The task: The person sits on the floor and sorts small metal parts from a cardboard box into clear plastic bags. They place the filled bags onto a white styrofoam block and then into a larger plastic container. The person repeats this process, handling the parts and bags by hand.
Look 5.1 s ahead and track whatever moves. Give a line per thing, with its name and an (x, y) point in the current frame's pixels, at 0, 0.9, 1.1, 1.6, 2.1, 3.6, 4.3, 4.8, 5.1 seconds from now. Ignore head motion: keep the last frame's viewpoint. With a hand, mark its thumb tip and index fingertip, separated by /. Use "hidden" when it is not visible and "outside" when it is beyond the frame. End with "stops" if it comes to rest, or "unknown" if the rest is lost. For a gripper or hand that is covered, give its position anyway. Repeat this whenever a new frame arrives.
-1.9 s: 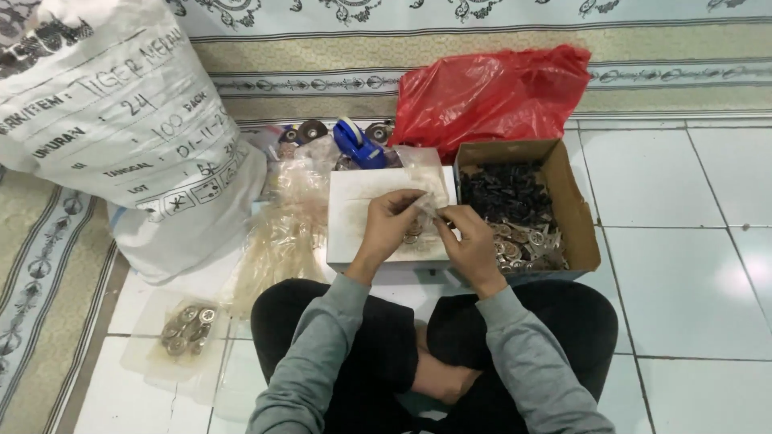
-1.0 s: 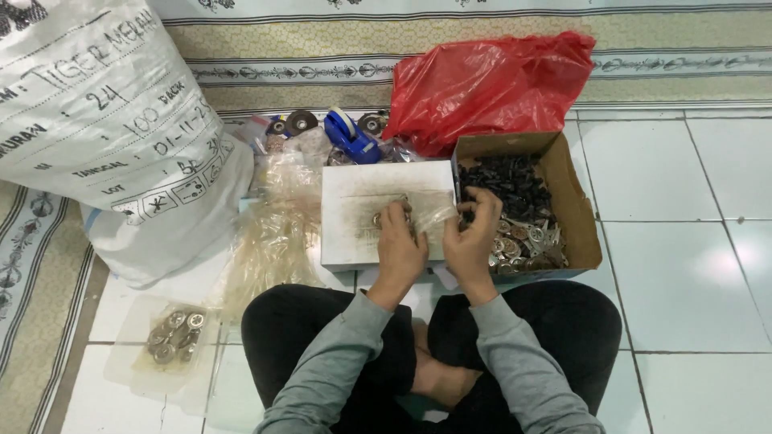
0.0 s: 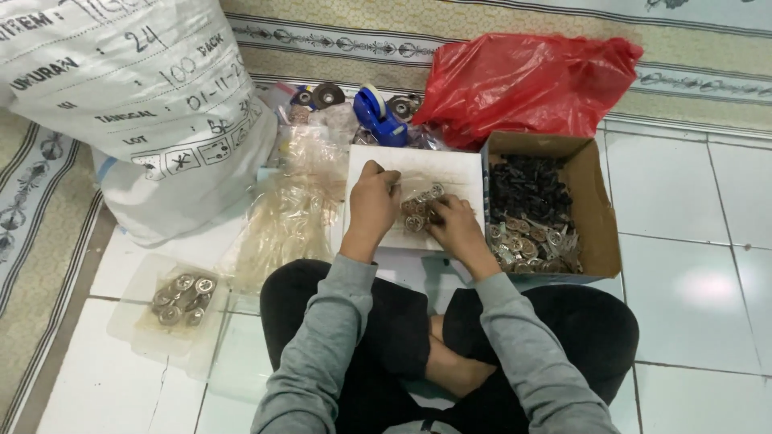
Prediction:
small clear plastic bag: (410, 188) (402, 186) (401, 187) (399, 185) (392, 178) (393, 177) (398, 179) stops
bunch of round metal parts: (421, 210) (394, 217) (394, 217) (394, 217) (394, 217) (394, 217) (409, 210) (409, 210) (425, 193)
left hand: (395, 186)/(397, 176) (400, 180)/(401, 175) (397, 178)/(398, 175) (394, 179)/(395, 175) (384, 170)/(384, 163) (378, 176)/(377, 170) (382, 171)/(381, 167) (383, 170)/(367, 167) (394, 186)/(373, 174)
right hand: (430, 226)/(428, 203) (417, 177)/(408, 171) (419, 181)/(409, 175) (414, 188)/(403, 166) (451, 184)/(452, 172) (415, 167)/(405, 157) (418, 213)/(413, 198) (428, 191)/(424, 190) (444, 176)/(439, 170)

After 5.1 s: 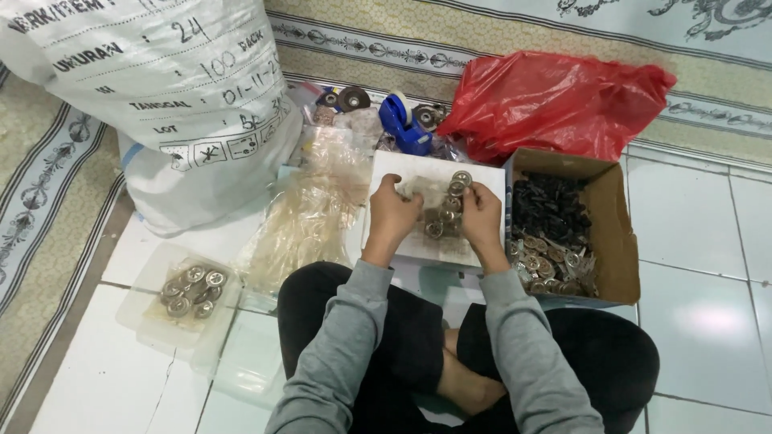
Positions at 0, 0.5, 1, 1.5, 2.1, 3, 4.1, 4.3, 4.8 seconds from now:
bunch of round metal parts: (450, 205) (426, 191) (441, 223) (444, 221) (449, 215) (462, 220) (451, 224) (450, 226) (444, 188)
left hand: (421, 195)/(399, 182) (417, 196)/(406, 174) (403, 189)/(395, 167) (404, 192)/(397, 170) (407, 186)/(402, 167) (406, 187)/(402, 165) (409, 192)/(406, 171) stops
right hand: (469, 189)/(463, 183) (436, 182)/(423, 173) (465, 190)/(463, 176) (432, 237)/(456, 204) (444, 222)/(444, 209) (472, 216)/(480, 204) (449, 230)/(453, 216) (450, 235)/(454, 218) (441, 191)/(450, 179)

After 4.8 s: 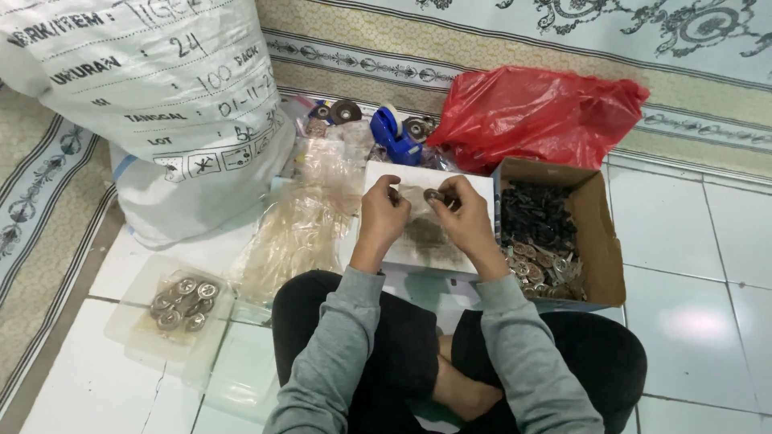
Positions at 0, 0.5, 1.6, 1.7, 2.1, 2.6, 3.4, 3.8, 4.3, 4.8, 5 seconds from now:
small clear plastic bag: (413, 197) (428, 190) (421, 208) (419, 209) (425, 213) (434, 218) (434, 222) (433, 223) (433, 233) (437, 246) (437, 249)
bunch of round metal parts: (435, 197) (404, 187) (418, 194) (416, 195) (428, 201) (436, 211) (439, 216) (440, 219) (441, 226) stops
left hand: (401, 201)/(399, 182) (415, 186)/(415, 163) (404, 203)/(400, 193) (403, 194)/(397, 177) (402, 189)/(395, 171) (418, 209)/(414, 183) (428, 258)/(430, 246) (427, 246)/(423, 254) (425, 244)/(414, 238) (429, 235)/(426, 209) (417, 236)/(415, 214)
right hand: (432, 200)/(441, 188) (480, 181)/(464, 184) (445, 213)/(446, 203) (445, 219)/(446, 208) (427, 245)/(430, 227) (445, 240)/(448, 231) (444, 247)/(443, 234) (444, 249)/(444, 238) (446, 263)/(440, 245) (448, 302)/(440, 292) (454, 301)/(453, 278)

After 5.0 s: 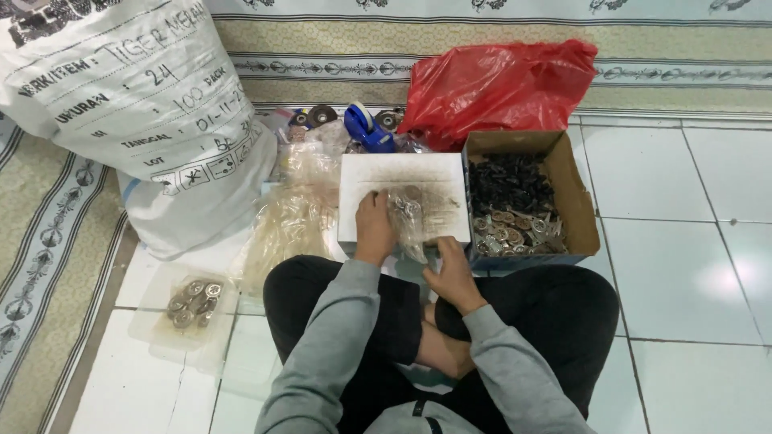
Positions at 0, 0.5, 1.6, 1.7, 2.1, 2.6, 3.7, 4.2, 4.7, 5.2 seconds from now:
small clear plastic bag: (408, 221) (402, 212) (405, 212) (405, 206) (403, 203) (402, 207) (407, 210) (407, 211) (401, 207) (401, 205)
bunch of round metal parts: (408, 200) (404, 201) (405, 192) (403, 185) (401, 183) (400, 188) (403, 186) (404, 182) (400, 186) (401, 191)
left hand: (389, 211)/(385, 192) (396, 234)/(395, 232) (385, 186)/(383, 185) (380, 178)/(380, 176) (413, 237)/(405, 225) (398, 250)/(398, 245) (407, 212)/(403, 186) (396, 209)/(397, 180) (392, 254)/(400, 239) (397, 238)/(397, 229)
right hand: (429, 265)/(425, 244) (420, 239)/(417, 228) (425, 240)/(423, 232) (426, 241)/(424, 235) (425, 239)/(425, 233) (419, 246)/(419, 230) (420, 252)/(415, 239) (428, 253)/(420, 239) (426, 248)/(418, 241) (424, 224)/(425, 234)

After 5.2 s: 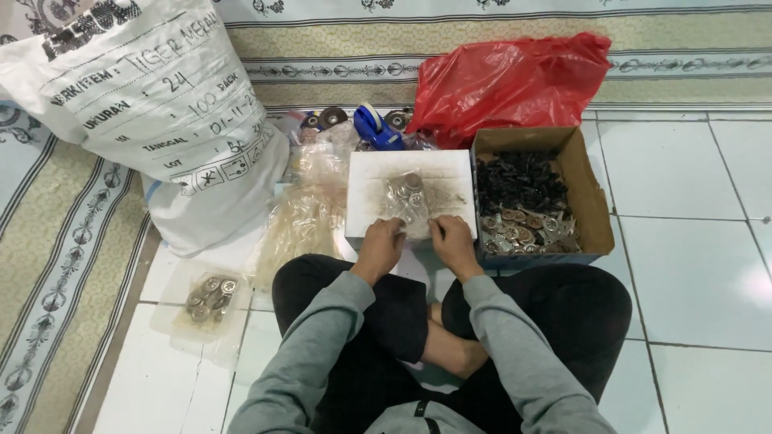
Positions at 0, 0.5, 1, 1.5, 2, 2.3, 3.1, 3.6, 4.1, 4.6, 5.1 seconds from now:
left hand: (404, 235)/(404, 226) (399, 231)/(397, 224) (407, 222)/(408, 219) (410, 222)/(412, 207) (423, 242)/(415, 211) (435, 246)/(418, 211) (439, 251)/(422, 212) (440, 253)/(423, 214) (439, 253)/(425, 213) (433, 252)/(424, 213) (429, 251)/(423, 212)
right hand: (431, 221)/(432, 231) (423, 250)/(413, 219) (428, 215)/(428, 208) (423, 211)/(433, 210) (421, 211)/(432, 207) (435, 186)/(437, 183) (386, 125)/(390, 128) (391, 129)/(392, 135) (395, 143)/(395, 139) (397, 138)/(399, 144) (398, 143)/(401, 146)

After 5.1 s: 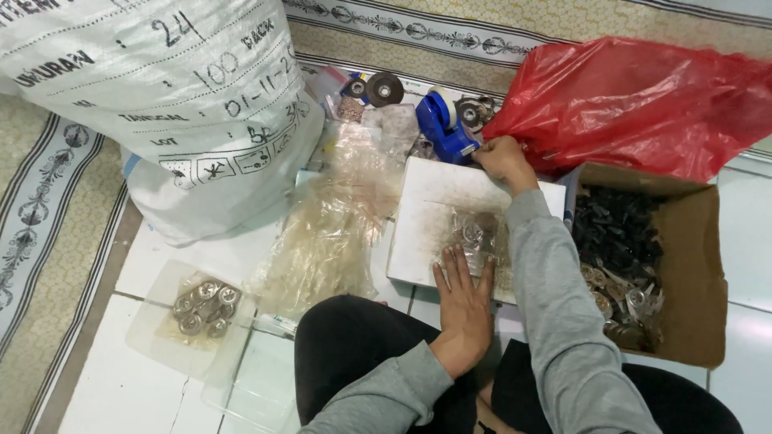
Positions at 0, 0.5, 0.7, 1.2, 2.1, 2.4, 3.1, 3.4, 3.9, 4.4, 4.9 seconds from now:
small clear plastic bag: (473, 235) (474, 236) (472, 234) (474, 232) (478, 234) (493, 248) (496, 249) (492, 253) (489, 253) (490, 255) (495, 265)
bunch of round metal parts: (476, 229) (480, 229) (475, 229) (475, 228) (476, 225) (491, 247) (508, 251) (500, 256) (490, 252) (498, 259) (496, 267)
left hand: (486, 307)/(490, 257) (476, 306)/(488, 258) (474, 306)/(482, 262) (475, 302)/(471, 267) (479, 265)/(469, 256) (474, 243)/(476, 233) (490, 253)/(481, 232) (473, 240)/(479, 229) (498, 262)/(485, 235) (496, 271)/(478, 233) (490, 288)/(490, 247)
right hand: (473, 155)/(474, 157) (507, 195)/(510, 179) (483, 243)/(493, 222) (475, 241)/(486, 234) (519, 270)/(522, 264) (517, 267)/(523, 252) (530, 231)/(525, 233) (505, 258)/(515, 243) (492, 247)/(504, 234) (511, 240)/(513, 232) (495, 287)/(506, 251)

